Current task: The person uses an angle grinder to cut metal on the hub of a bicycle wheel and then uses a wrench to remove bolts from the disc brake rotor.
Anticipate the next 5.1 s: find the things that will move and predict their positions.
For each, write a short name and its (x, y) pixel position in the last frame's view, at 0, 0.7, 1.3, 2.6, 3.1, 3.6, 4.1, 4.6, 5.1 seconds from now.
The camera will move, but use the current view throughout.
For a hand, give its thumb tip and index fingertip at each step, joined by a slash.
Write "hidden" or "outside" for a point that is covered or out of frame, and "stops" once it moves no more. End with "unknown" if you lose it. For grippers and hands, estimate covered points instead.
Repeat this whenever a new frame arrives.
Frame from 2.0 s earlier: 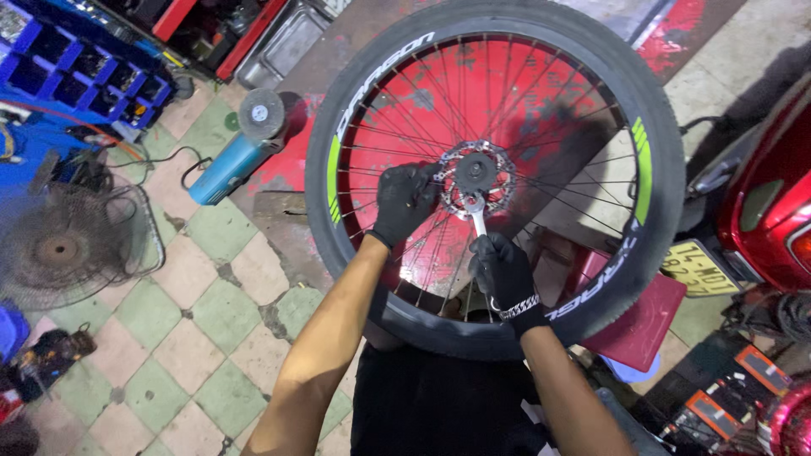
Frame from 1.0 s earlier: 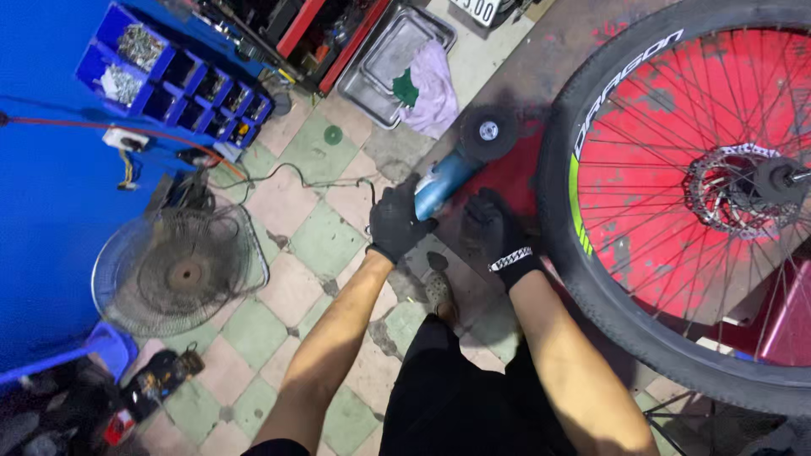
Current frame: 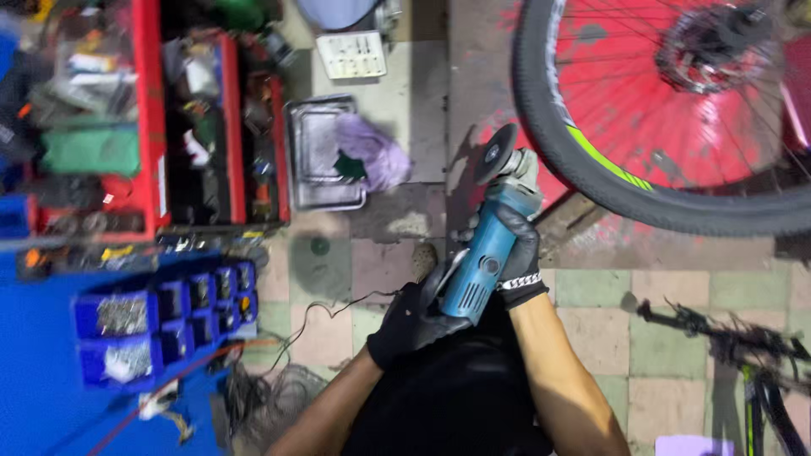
blue angle grinder: (494, 238) (526, 306) (504, 268) (570, 292) (572, 288) stops
silver open-end wrench: (444, 281) (434, 220) (448, 215) (510, 217) stops
left hand: (463, 327)/(449, 260) (444, 221)/(439, 215) (449, 215)/(445, 207) (516, 223)/(501, 215) (511, 221)/(499, 211) (514, 217)/(504, 210) (514, 217)/(502, 212) (506, 213)/(496, 210) (507, 215)/(499, 212)
right hand: (503, 212)/(480, 207) (499, 326)/(527, 298) (483, 299)/(513, 282) (532, 319)/(566, 302) (532, 315)/(567, 296) (531, 311)/(566, 295) (535, 304)/(566, 290) (530, 307)/(567, 290) (532, 310)/(564, 293)

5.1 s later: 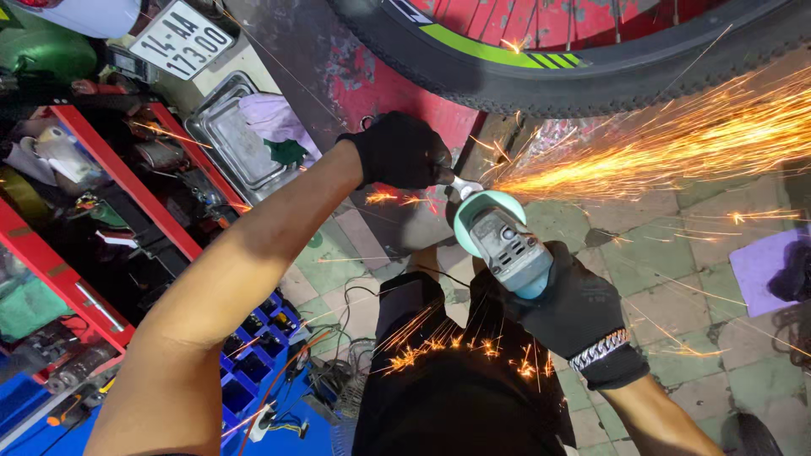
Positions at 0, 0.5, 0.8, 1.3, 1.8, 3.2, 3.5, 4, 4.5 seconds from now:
blue angle grinder: (522, 266) (519, 261) (525, 261) (534, 271) (530, 267) (547, 277) (533, 268) (528, 263) (527, 257)
left hand: (441, 178)/(434, 174) (446, 179)/(431, 172) (443, 176)/(431, 174) (432, 171)/(405, 157) (434, 177)/(411, 155) (429, 167)/(410, 163) (432, 163)/(406, 161) (431, 162)/(420, 158) (429, 161)/(418, 155)
right hand: (503, 294)/(541, 255) (500, 292)/(540, 252) (507, 294)/(544, 253) (509, 299)/(554, 258) (504, 292)/(546, 249) (514, 305)/(567, 267) (509, 301)/(557, 255) (509, 293)/(555, 243) (514, 290)/(552, 243)

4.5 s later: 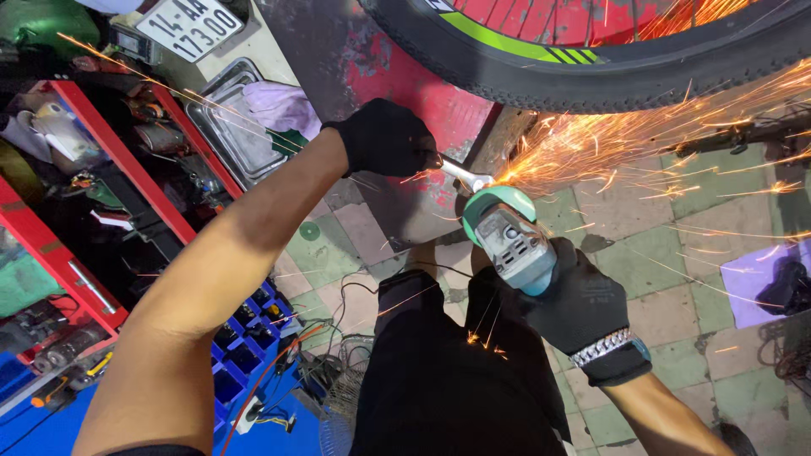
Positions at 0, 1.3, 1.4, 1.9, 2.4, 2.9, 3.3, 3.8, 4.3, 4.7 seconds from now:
blue angle grinder: (526, 263) (524, 263) (523, 261) (523, 259) (523, 262) (533, 272) (521, 259) (523, 255) (522, 250) (520, 244)
right hand: (512, 295)/(550, 251) (506, 287)/(548, 252) (504, 284)/(548, 255) (502, 286)/(549, 248) (503, 286)/(546, 248) (502, 298)/(553, 263) (500, 290)/(546, 251) (498, 291)/(546, 248) (505, 284)/(542, 246) (498, 280)/(544, 243)

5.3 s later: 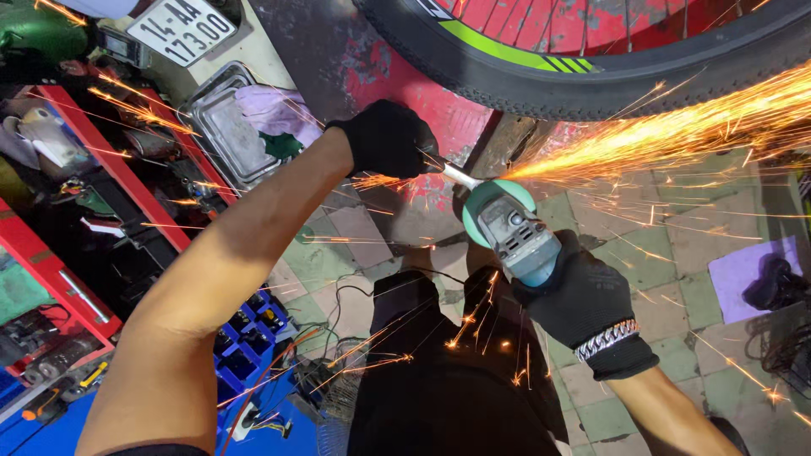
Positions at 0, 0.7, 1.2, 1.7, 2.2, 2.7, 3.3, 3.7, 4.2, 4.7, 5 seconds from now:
blue angle grinder: (530, 253) (530, 251) (532, 253) (549, 259) (531, 258) (527, 259) (535, 266) (543, 275) (547, 269) (529, 261) (521, 253)
right hand: (512, 285)/(553, 249) (524, 280)/(555, 243) (524, 281)/(553, 245) (536, 288)/(568, 251) (519, 287)/(555, 249) (517, 283)/(553, 246) (521, 293)/(557, 254) (515, 309)/(559, 264) (530, 298)/(571, 257) (512, 293)/(551, 254) (505, 287)/(544, 249)

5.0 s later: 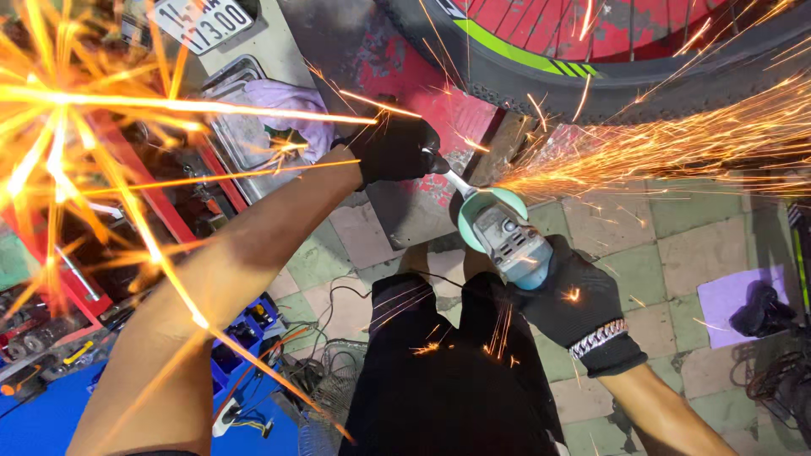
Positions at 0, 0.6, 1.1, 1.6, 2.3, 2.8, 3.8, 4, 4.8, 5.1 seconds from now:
blue angle grinder: (522, 257) (520, 256) (524, 257) (522, 252) (537, 259) (525, 249) (545, 261) (556, 259) (536, 245) (533, 241)
right hand: (505, 290)/(544, 254) (510, 282)/(544, 249) (513, 284)/(548, 247) (515, 279)/(546, 241) (528, 288)/(557, 248) (517, 278)/(545, 237) (534, 289)/(559, 251) (546, 287)/(577, 250) (531, 274)/(565, 232) (529, 270)/(560, 228)

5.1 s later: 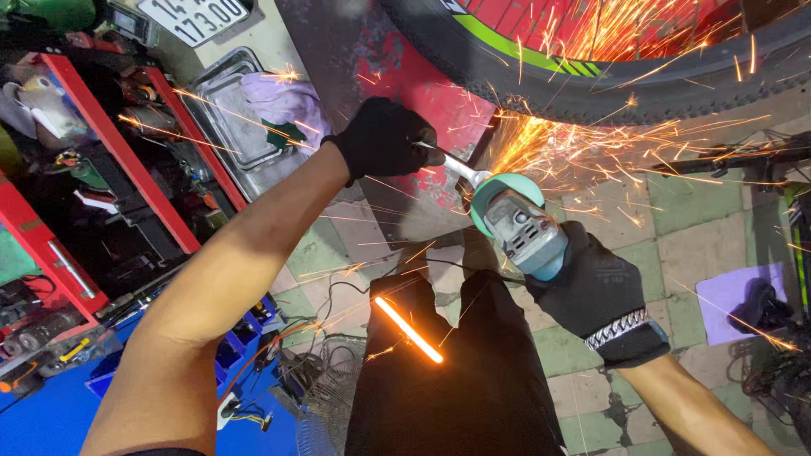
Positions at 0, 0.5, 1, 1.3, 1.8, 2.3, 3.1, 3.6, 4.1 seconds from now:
blue angle grinder: (535, 246) (544, 249) (535, 250) (539, 287) (520, 269) (514, 267) (518, 254) (533, 252) (468, 275)
silver open-end wrench: (447, 161) (449, 161) (450, 163) (453, 205) (448, 226) (442, 222) (447, 218) (455, 215) (419, 280)
left hand: (441, 163)/(426, 152) (440, 162)/(427, 150) (438, 168)/(419, 161) (432, 226)/(439, 225) (437, 246)/(443, 236) (428, 229)/(440, 228) (436, 247)/(430, 217) (442, 230)/(440, 238) (447, 369)/(428, 296)
right hand: (530, 275)/(562, 233) (535, 276)/(566, 235) (527, 277)/(561, 239) (501, 307)/(549, 285) (491, 290)/(537, 263) (488, 288)/(534, 259) (489, 276)/(534, 252) (500, 278)/(543, 255) (467, 239)/(458, 228)

